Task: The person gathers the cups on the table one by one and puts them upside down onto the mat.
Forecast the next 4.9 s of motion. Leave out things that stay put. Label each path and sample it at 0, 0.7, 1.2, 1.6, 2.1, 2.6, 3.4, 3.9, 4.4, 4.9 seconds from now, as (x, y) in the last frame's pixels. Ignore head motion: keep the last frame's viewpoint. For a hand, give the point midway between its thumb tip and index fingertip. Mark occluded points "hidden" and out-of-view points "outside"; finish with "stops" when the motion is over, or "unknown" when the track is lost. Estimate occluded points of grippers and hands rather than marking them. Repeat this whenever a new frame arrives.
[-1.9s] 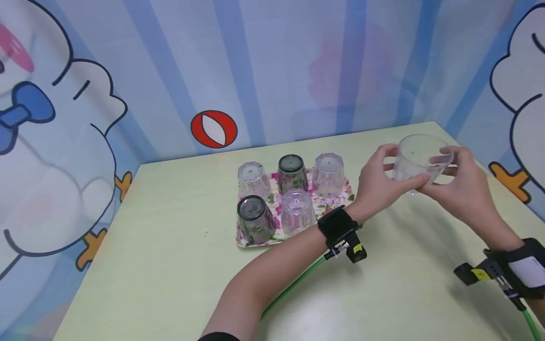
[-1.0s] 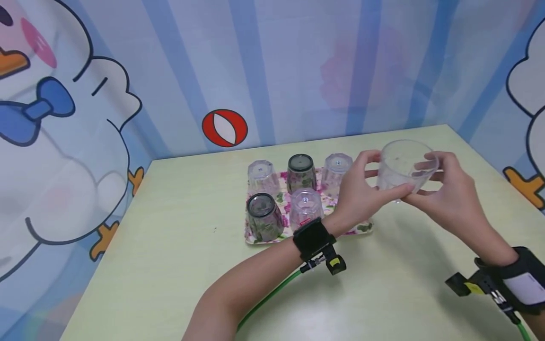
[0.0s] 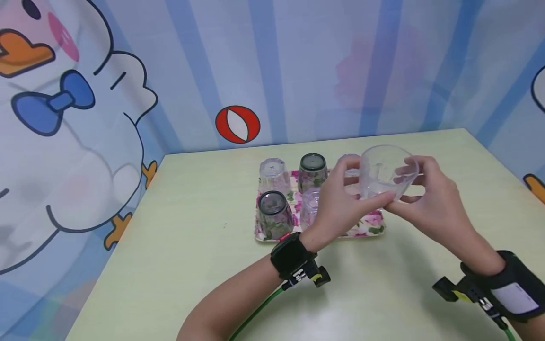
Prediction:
clear faceted plastic cup: (386, 174) (368, 177) (365, 175) (365, 173) (357, 173) (350, 171) (348, 172) (351, 174) (358, 181) (358, 179)
left hand: (369, 178) (352, 180) (348, 180) (344, 183) (339, 183) (333, 181) (332, 182) (335, 185) (341, 190) (344, 186)
right hand: (383, 180) (367, 184) (365, 182) (364, 177) (355, 177) (348, 174) (346, 174) (349, 169) stops

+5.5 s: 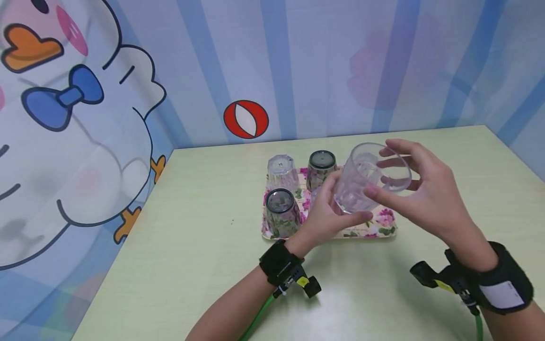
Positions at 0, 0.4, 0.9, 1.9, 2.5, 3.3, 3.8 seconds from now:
clear faceted plastic cup: (370, 177) (367, 175) (363, 172) (356, 169) (353, 167) stops
left hand: (355, 190) (351, 188) (345, 183) (334, 171) (326, 167) (319, 162) (316, 161)

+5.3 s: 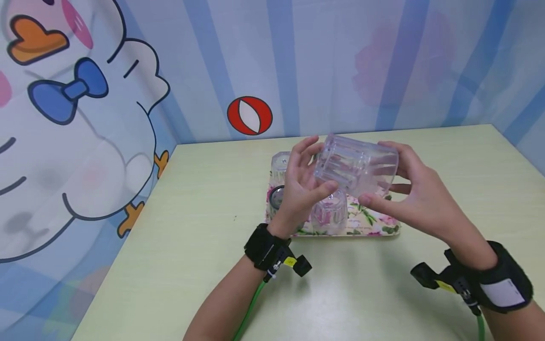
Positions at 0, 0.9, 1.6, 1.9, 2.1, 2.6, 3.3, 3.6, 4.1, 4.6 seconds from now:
left hand: (320, 159) (325, 161) (326, 163) (326, 164) (326, 163) (321, 159) (320, 157) (323, 158) (331, 163) (335, 169)
right hand: (361, 172) (356, 167) (349, 173) (348, 173) (349, 172) (348, 167) (348, 170) (351, 171) (353, 175) (353, 178)

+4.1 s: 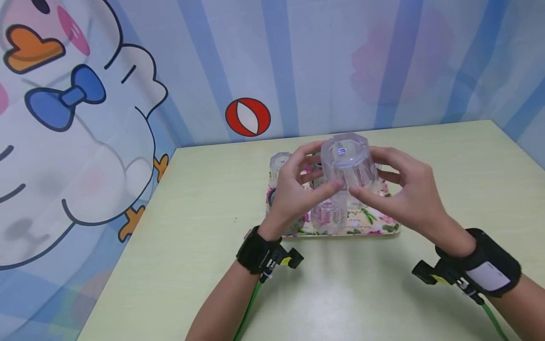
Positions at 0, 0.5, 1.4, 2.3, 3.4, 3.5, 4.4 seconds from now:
clear faceted plastic cup: (348, 166) (350, 169) (357, 175) (376, 186) (378, 195) (378, 196) (378, 201)
left hand: (328, 162) (332, 168) (339, 172) (362, 180) (365, 187) stops
right hand: (350, 173) (351, 176) (361, 167) (379, 180) (378, 188) (377, 189) (376, 193)

